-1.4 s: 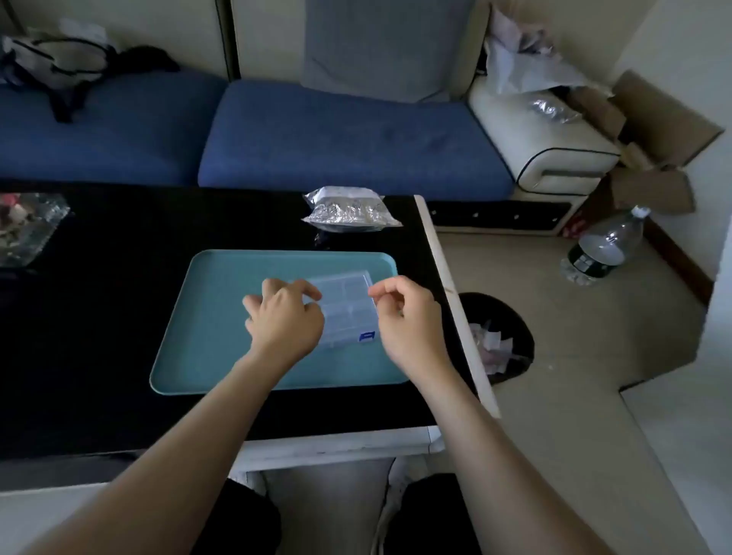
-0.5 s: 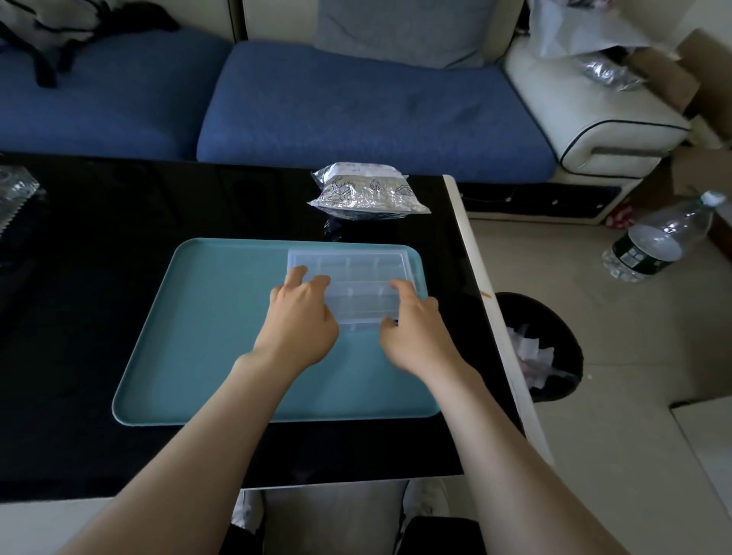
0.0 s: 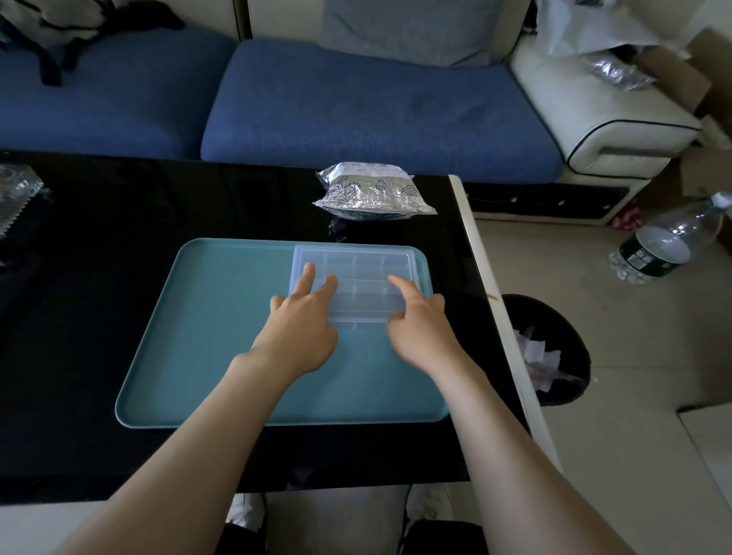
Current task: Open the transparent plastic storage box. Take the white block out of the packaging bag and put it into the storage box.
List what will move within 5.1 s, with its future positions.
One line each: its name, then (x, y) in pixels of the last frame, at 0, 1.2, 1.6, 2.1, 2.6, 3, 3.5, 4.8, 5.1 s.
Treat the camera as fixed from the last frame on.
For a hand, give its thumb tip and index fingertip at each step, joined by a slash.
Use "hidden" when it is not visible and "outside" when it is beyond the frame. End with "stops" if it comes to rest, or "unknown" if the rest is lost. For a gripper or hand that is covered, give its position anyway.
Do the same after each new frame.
transparent plastic storage box: (355, 285) (359, 312) (361, 331) (373, 328) (375, 337) (365, 340) stops
silver foil packaging bag: (371, 192) (371, 192) (371, 192) (371, 192) (371, 192) (371, 192) (375, 189) (326, 261) (318, 274)
left hand: (314, 321)/(330, 273) (340, 320)/(322, 308) (273, 266)/(297, 272) (332, 322)/(316, 305) (315, 329)/(309, 316) (344, 291)/(344, 275) (352, 208)/(316, 196) (321, 275)/(327, 284) (308, 296)/(304, 286)
right hand: (403, 314)/(396, 270) (404, 348)/(408, 299) (406, 285)/(418, 286) (431, 280)/(460, 245) (411, 312)/(410, 316) (411, 279)/(405, 280) (412, 254)/(405, 252) (360, 295)/(357, 263) (362, 283)/(348, 279)

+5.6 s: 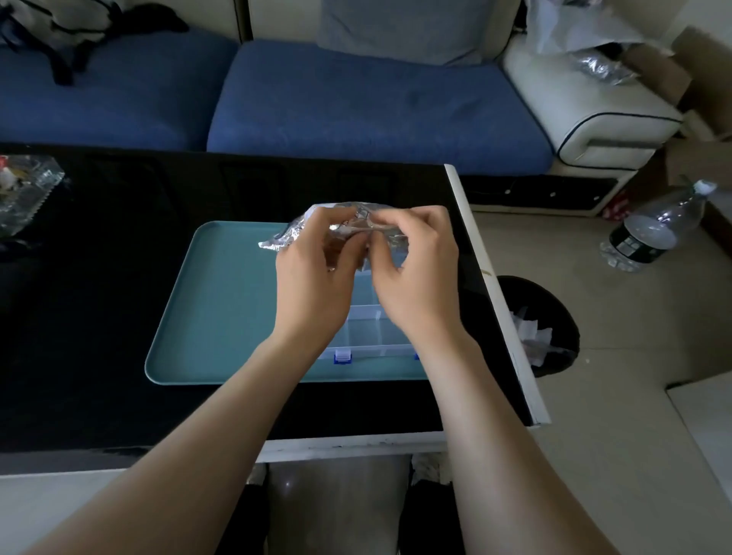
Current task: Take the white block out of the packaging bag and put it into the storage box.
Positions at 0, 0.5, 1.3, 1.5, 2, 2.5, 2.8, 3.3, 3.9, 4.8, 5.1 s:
silver foil packaging bag: (349, 224) (343, 230) (345, 239) (348, 246) (339, 239) (315, 246) (267, 257) (241, 274) (219, 269) (213, 270) (222, 267)
bunch of white square pads: hidden hidden hidden hidden hidden hidden hidden (276, 270) (275, 243) (328, 229) (334, 203)
left hand: (358, 235)/(354, 219) (322, 248)/(330, 252) (315, 248)/(311, 266) (297, 242)/(290, 269) (322, 249)/(296, 275) (298, 235)/(273, 201) (226, 219)/(244, 230) (210, 240)/(224, 238) (243, 238)/(239, 207) (288, 262)/(282, 220) (315, 211)/(317, 214)
right hand: (380, 236)/(371, 218) (339, 239)/(331, 228) (413, 265)/(405, 245) (423, 268)/(418, 251) (373, 263)/(385, 259) (352, 264)/(343, 235) (310, 271)/(297, 239) (288, 274)/(294, 270) (282, 251)/(295, 234) (349, 235)/(337, 223) (350, 220)/(353, 211)

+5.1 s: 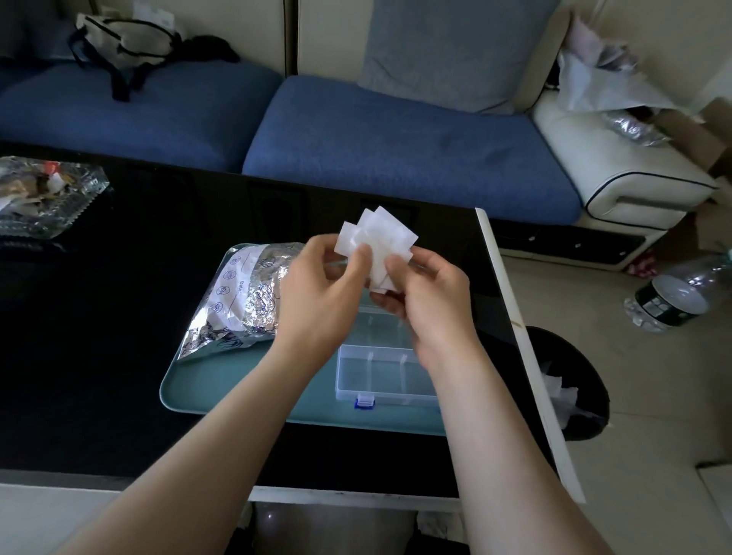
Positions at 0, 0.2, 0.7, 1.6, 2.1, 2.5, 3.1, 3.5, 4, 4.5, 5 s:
bunch of white square pads: (377, 243) (372, 251) (369, 271) (397, 282) (389, 283) (392, 306) (400, 301) (394, 299) (390, 304) (391, 302) (378, 318)
left hand: (359, 250)/(360, 252) (366, 255)/(383, 271) (358, 269)/(365, 272) (387, 278)/(403, 285) (368, 275)/(388, 281) (369, 291)/(393, 301) (385, 310)/(410, 302) (378, 303)/(407, 299) (372, 275)/(396, 296) (374, 292)/(392, 303) (371, 287)/(388, 306)
right hand: (392, 261)/(394, 252) (386, 265)/(392, 256) (428, 288)/(430, 264) (405, 283)/(397, 252) (400, 290)/(407, 295) (398, 280)/(398, 275) (422, 269)/(414, 265) (394, 286)/(398, 279) (384, 296)/(391, 263) (399, 283)/(400, 272) (382, 307)/(383, 294)

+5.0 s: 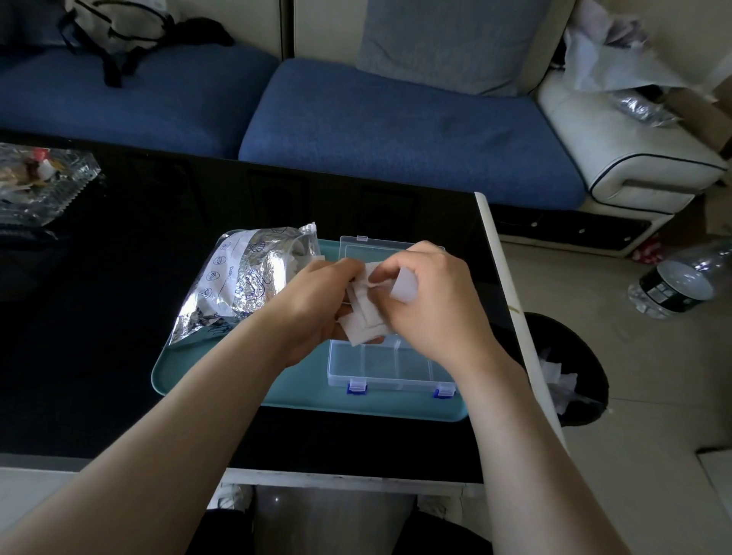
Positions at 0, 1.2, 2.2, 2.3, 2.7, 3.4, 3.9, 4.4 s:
bunch of white square pads: (367, 302) (376, 304) (376, 282) (380, 278) (380, 284) (379, 284) (398, 273) (379, 283)
left hand: (359, 271)/(379, 290) (360, 276)/(384, 291) (354, 295)/(366, 276) (354, 293)/(364, 274) (360, 285)/(378, 273) (362, 288)/(379, 272) (332, 286)/(345, 259) (359, 265)/(369, 277)
right hand: (372, 291)/(372, 278) (391, 273)/(390, 270) (433, 248)/(425, 239) (417, 255)/(410, 247) (397, 271)/(394, 253) (404, 269)/(401, 269) (420, 257)/(420, 255) (403, 270)/(402, 271)

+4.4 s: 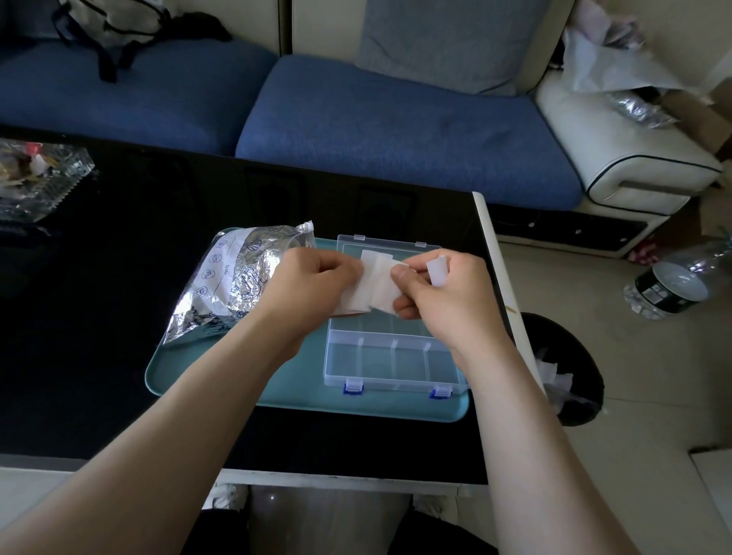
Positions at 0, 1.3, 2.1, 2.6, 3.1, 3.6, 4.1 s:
bunch of white square pads: (376, 283) (379, 280) (381, 279) (375, 286) (371, 289) (380, 264) (374, 271)
left hand: (357, 264)/(367, 276) (365, 272)/(375, 279) (362, 286)/(376, 278) (357, 266)/(375, 284) (357, 272)/(381, 280) (340, 288)/(369, 263) (364, 276)/(379, 269)
right hand: (401, 269)/(400, 270) (390, 268)/(394, 258) (391, 267)/(392, 254) (382, 276)/(382, 259) (374, 278)/(379, 254) (402, 260)/(399, 250) (383, 265)/(379, 245)

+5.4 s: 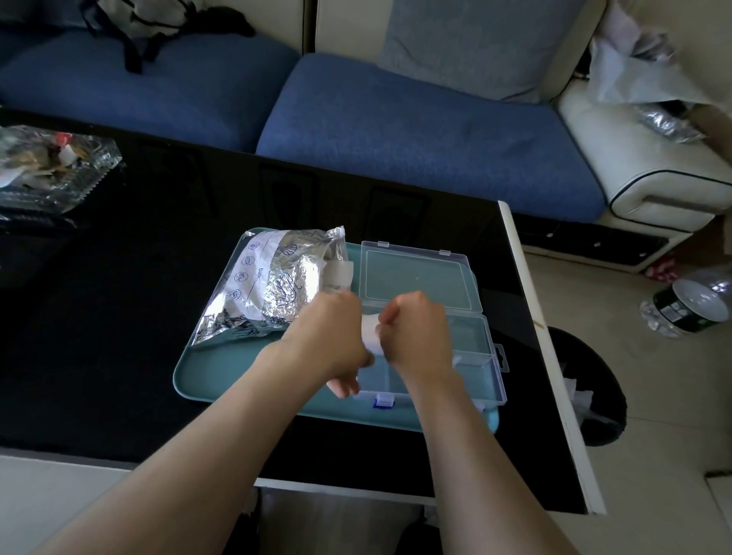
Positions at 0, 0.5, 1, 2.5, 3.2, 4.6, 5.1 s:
bunch of white square pads: hidden hidden (331, 283) (317, 282) (325, 272) (363, 263) (380, 257)
left hand: (366, 351)/(349, 350) (308, 270)/(307, 260) (273, 276)/(282, 248) (284, 268)/(280, 240) (278, 271)/(302, 247) (309, 259)/(327, 255) (344, 283)/(327, 297)
right hand: (390, 329)/(382, 325) (341, 292)/(356, 276) (352, 286)/(350, 269) (321, 272)/(312, 272) (343, 273)/(337, 271) (378, 267)/(381, 253) (393, 265)/(400, 245)

